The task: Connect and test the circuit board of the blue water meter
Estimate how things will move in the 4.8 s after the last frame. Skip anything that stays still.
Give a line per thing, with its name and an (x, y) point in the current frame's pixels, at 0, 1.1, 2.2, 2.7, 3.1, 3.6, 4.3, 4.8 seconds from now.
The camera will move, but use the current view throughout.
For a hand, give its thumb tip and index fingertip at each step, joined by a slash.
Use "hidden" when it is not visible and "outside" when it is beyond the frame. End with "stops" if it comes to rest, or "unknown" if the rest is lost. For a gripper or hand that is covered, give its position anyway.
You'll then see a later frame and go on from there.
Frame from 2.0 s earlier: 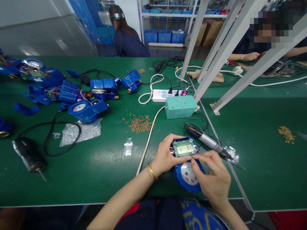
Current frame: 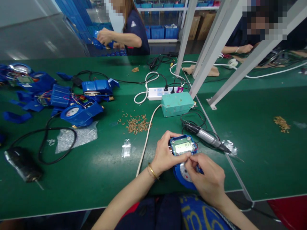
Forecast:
blue water meter with LCD circuit board: (184, 162) (184, 158) (186, 161) (189, 160) (189, 160) (193, 162) (197, 165) (196, 166)
left hand: (190, 154)/(182, 139) (186, 148)/(176, 135) (190, 156)/(183, 139) (196, 161)/(191, 139) (195, 159)/(188, 139) (200, 162)/(196, 140) (205, 160)/(197, 138) (203, 161)/(197, 142)
right hand: (189, 158)/(189, 164) (185, 151)/(184, 154) (195, 149)/(191, 146) (191, 147)/(187, 148) (200, 148)/(194, 142) (201, 149)/(194, 149) (204, 156)/(197, 147) (205, 157)/(199, 149)

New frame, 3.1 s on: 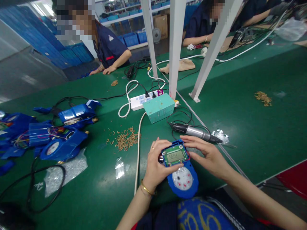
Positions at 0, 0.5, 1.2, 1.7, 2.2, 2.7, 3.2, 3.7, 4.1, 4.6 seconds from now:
blue water meter with LCD circuit board: (179, 169) (183, 170) (189, 171) (189, 171) (192, 167) (181, 173) (178, 169) (178, 167) stops
left hand: (185, 166)/(173, 147) (190, 168)/(180, 146) (195, 165)/(182, 143) (192, 167)/(182, 148) (192, 165)/(180, 146) (188, 167)/(173, 147) (182, 161)/(171, 145) (181, 159)/(170, 144) (177, 157)/(167, 142) (179, 156)/(168, 142)
right hand: (188, 152)/(181, 147) (190, 153)/(183, 155) (195, 158)/(186, 152) (197, 159)/(189, 152) (202, 155)/(202, 148) (193, 160)/(186, 151) (190, 154)/(187, 150) (188, 151)/(186, 154) (183, 163)/(180, 153) (179, 154)/(183, 158)

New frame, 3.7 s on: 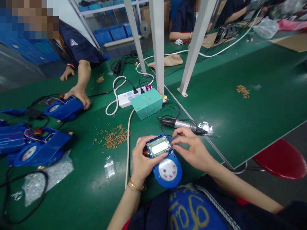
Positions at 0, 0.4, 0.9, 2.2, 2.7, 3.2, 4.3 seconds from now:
left hand: (167, 153)/(157, 139) (164, 150)/(154, 138) (165, 150)/(155, 137) (164, 151)/(153, 137) (161, 153)/(150, 139) (152, 155)/(143, 141) (153, 155)/(144, 138)
right hand: (174, 144)/(171, 146) (169, 156)/(166, 146) (167, 148)/(170, 151) (168, 142)/(165, 146) (166, 146)/(163, 142) (163, 148)/(156, 142) (157, 151)/(159, 154)

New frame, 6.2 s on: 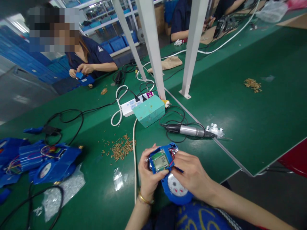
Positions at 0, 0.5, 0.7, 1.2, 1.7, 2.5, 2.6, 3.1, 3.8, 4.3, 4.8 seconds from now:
right hand: (170, 164)/(169, 171) (174, 162)/(174, 172) (175, 161)/(173, 168) (176, 160)/(171, 155) (175, 161)/(171, 151) (176, 157)/(171, 161) (175, 156)/(173, 163) (176, 154)/(170, 150) (175, 156)/(174, 158) (175, 155)/(172, 160) (175, 156)/(171, 161)

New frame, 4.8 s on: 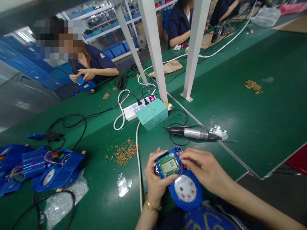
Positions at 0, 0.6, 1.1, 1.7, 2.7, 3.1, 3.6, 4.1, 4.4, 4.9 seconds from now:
left hand: (179, 176)/(166, 154) (178, 174)/(164, 154) (180, 175)/(166, 154) (181, 173)/(167, 155) (186, 178)/(171, 157) (184, 173)/(170, 154) (186, 172)/(172, 152) (182, 170)/(168, 151) (182, 169)/(168, 150) (186, 175)/(173, 155)
right hand: (181, 159)/(178, 165) (181, 168)/(175, 168) (181, 164)/(183, 175) (179, 167)/(179, 172) (180, 173)/(183, 174) (182, 166)/(182, 165) (181, 168)/(185, 172) (183, 177)/(189, 171) (180, 174)/(189, 170) (182, 159)/(185, 168)

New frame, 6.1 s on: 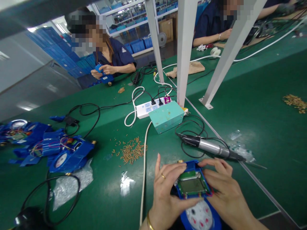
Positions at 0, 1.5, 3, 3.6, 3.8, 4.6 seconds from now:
blue water meter with LCD circuit board: (196, 201) (194, 198) (190, 197) (190, 197) (192, 198) (192, 200)
left hand: (195, 192)/(189, 168) (198, 189)/(187, 164) (193, 186)/(181, 165) (191, 184)/(181, 165) (193, 185)/(182, 165) (190, 205)/(184, 163)
right hand: (200, 179)/(202, 189) (204, 181)/(196, 180) (209, 180)/(199, 175) (201, 187)/(197, 179) (203, 183)/(198, 182) (201, 181)/(194, 163)

